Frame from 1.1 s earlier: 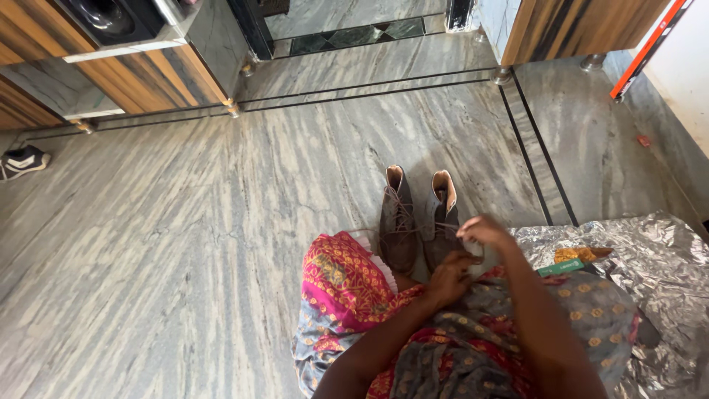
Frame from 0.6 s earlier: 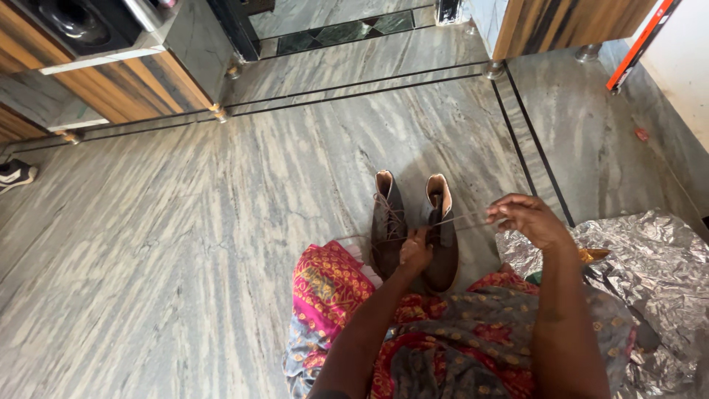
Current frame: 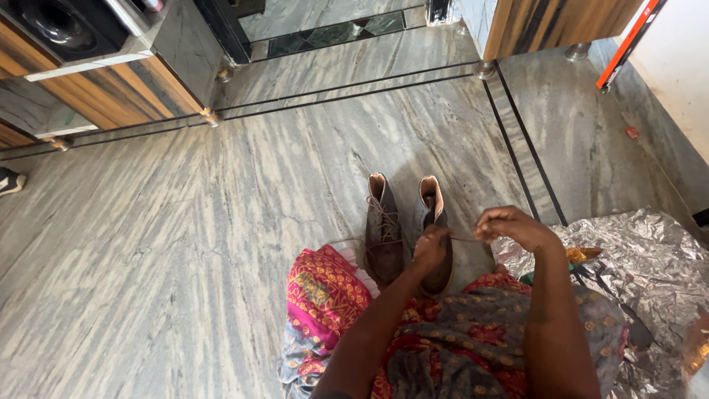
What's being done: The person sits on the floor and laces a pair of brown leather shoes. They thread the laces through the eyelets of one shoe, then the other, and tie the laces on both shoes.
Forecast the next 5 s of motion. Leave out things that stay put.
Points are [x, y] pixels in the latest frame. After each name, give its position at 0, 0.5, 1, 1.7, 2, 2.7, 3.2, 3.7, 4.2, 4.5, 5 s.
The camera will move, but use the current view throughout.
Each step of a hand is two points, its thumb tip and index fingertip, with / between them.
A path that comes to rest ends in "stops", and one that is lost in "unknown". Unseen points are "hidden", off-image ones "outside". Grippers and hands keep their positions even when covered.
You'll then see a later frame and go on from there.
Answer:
brown leather shoe: [435, 231] [452, 240] [437, 240] [430, 238] [420, 233] [427, 205] [435, 195] [449, 204] [453, 214] stops
brown shoelace: [462, 238] [455, 224] [443, 224] [461, 216] [458, 210] [424, 211] [434, 196] [455, 213] [451, 215] stops
left hand: [446, 239]/[452, 233] [450, 218]/[455, 211] [449, 223]/[452, 210] [452, 225]/[450, 208] [441, 219]/[441, 209] [420, 218]/[427, 205] [439, 247]/[439, 233] [456, 227]/[459, 219] [448, 222]/[454, 205] [446, 225]/[454, 203] [431, 220]/[437, 203]
right hand: [485, 227]/[481, 232] [462, 228]/[460, 216] [446, 225]/[441, 214] [472, 192]/[467, 185] [472, 185]/[466, 182] [428, 215]/[424, 193] [441, 198]/[440, 187] [456, 212]/[456, 208] [455, 226]/[458, 218] [450, 220]/[449, 218] [455, 215]/[455, 214]

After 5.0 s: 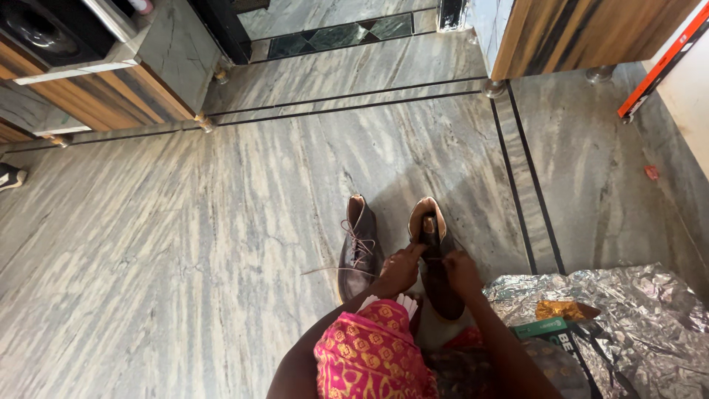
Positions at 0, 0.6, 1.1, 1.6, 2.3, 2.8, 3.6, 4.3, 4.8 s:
brown leather shoe: [436, 260] [434, 260] [438, 260] [435, 257] [434, 262] [435, 290] [448, 295] stops
brown shoelace: [435, 259] [439, 250] [477, 259] [456, 258] [427, 231] [447, 283] [453, 267] [497, 267] [471, 265]
left hand: [415, 266]/[424, 249] [410, 271]/[422, 254] [417, 280]/[427, 262] [431, 263]/[428, 262] [400, 191]/[403, 196] [450, 245]/[449, 239] [466, 237]/[462, 238] [481, 276]/[476, 278] [462, 262]/[462, 263]
right hand: [444, 259]/[445, 257] [470, 248]/[463, 243] [511, 254]/[515, 249] [434, 285]/[447, 254] [471, 268]/[478, 258] [438, 276]/[440, 255] [492, 229]/[487, 233] [556, 273]/[530, 286] [492, 267]/[481, 237]

